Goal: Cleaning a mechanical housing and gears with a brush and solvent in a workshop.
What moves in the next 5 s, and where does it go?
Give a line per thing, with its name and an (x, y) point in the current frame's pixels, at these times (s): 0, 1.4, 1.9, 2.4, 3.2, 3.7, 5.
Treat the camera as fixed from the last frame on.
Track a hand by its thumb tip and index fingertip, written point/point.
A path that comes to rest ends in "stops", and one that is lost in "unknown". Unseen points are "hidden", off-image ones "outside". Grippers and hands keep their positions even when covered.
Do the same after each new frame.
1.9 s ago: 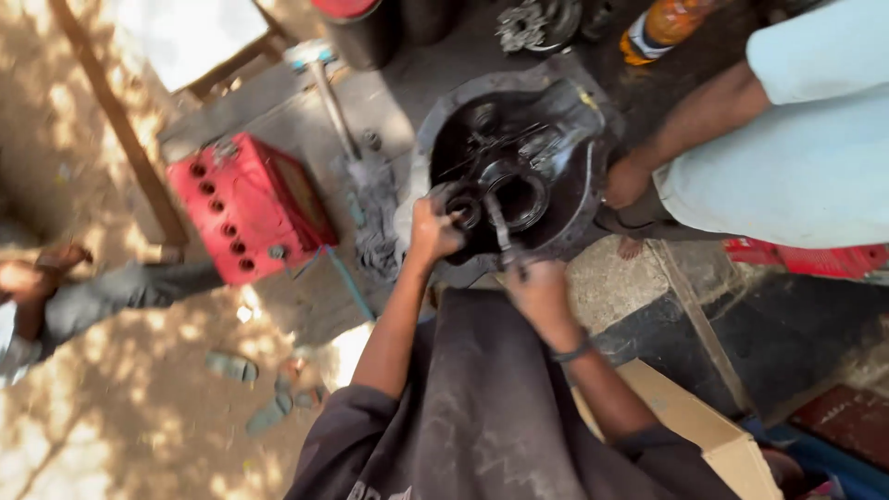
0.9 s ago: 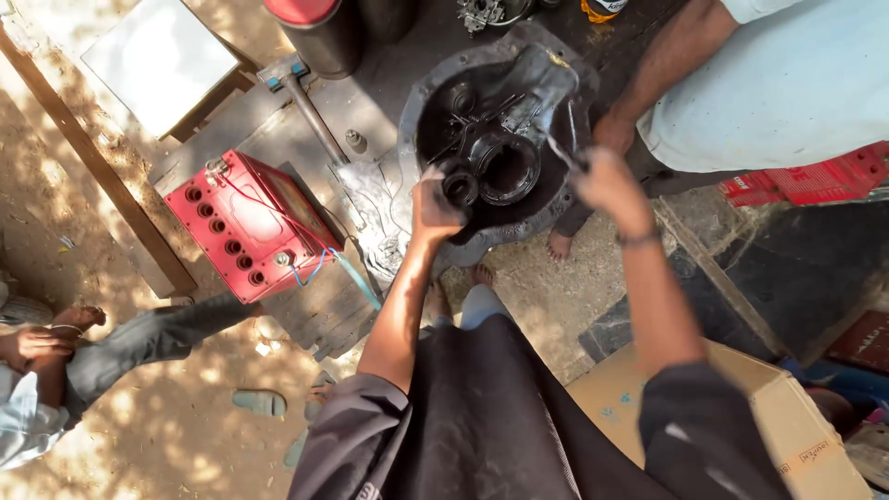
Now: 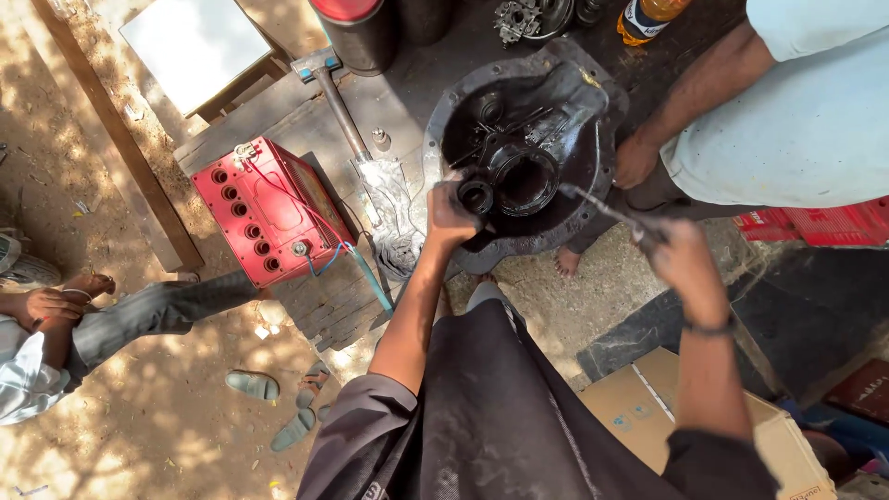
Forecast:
long-handled cleaning brush: (618, 215) (493, 222) (499, 227) (505, 223) (495, 224) (494, 234) hidden
left hand: (480, 209)/(477, 191) (485, 207)/(491, 180) (479, 222)/(491, 193) (485, 212)/(490, 175) (490, 212)/(486, 171) stops
right hand: (638, 235)/(628, 222) (482, 236)/(484, 233) (501, 222)/(492, 234) (506, 227)/(496, 232) (505, 229)/(502, 232) (497, 234)/(505, 240) (505, 249)/(511, 245)

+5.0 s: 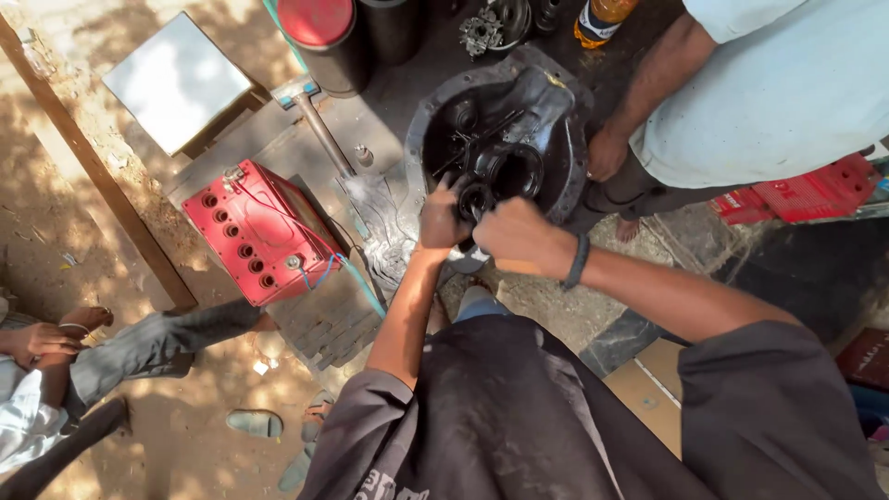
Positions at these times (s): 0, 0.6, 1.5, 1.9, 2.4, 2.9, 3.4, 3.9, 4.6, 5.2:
long-handled cleaning brush: hidden (484, 233) (512, 224) (579, 197) (591, 113) (582, 191) (529, 230) (500, 239) (510, 231) (512, 252)
black oily metal part with round bores: (499, 179) (502, 180) (520, 168) (523, 163) (514, 173) (525, 171) (522, 178) (515, 171) (501, 172) (507, 174)
left hand: (474, 207)/(472, 174) (476, 218)/(473, 172) (494, 205)/(498, 159) (510, 199)/(500, 155) (487, 202)/(481, 170) (504, 206)/(496, 171) (500, 211)/(493, 174) (482, 207)/(482, 171) (473, 210)/(471, 165) (484, 207)/(482, 177)
right hand: (503, 249)/(508, 244) (491, 240)/(485, 215) (504, 271)/(497, 245) (609, 223)/(598, 217) (576, 162)/(580, 156) (610, 206)/(600, 185) (539, 257)/(536, 244) (510, 270)/(507, 260) (517, 263)/(512, 250) (516, 284)/(518, 262)

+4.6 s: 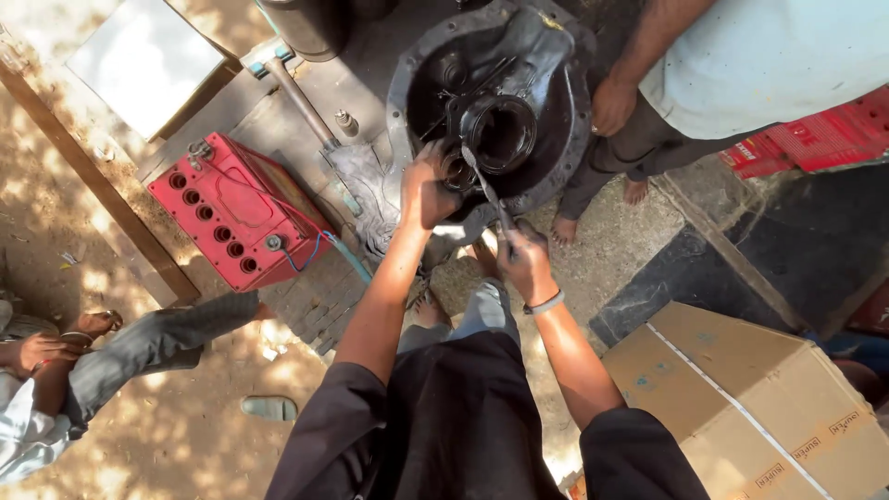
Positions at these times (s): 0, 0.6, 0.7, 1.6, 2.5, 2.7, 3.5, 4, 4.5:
long-handled cleaning brush: (495, 201) (498, 224) (500, 208) (471, 218) (575, 199) (578, 157) (667, 87) (634, 108) (662, 123)
black oily metal part with round bores: (485, 142) (488, 142) (488, 139) (502, 147) (512, 147) (526, 144) (567, 121) (586, 124) (574, 134)
left hand: (458, 183)/(453, 136) (466, 178)/(463, 146) (465, 187)/(457, 162) (466, 188)/(460, 135) (460, 176)/(469, 161) (498, 141)/(513, 144) (558, 143)/(540, 139) (563, 154)/(573, 116) (558, 167)/(558, 138)
right hand: (503, 235)/(497, 221) (503, 256)/(504, 234) (502, 244)/(502, 233) (474, 249)/(477, 220) (578, 236)/(583, 215) (588, 188)/(590, 167) (679, 113)/(671, 98) (645, 112)/(645, 112) (693, 139)/(675, 132)

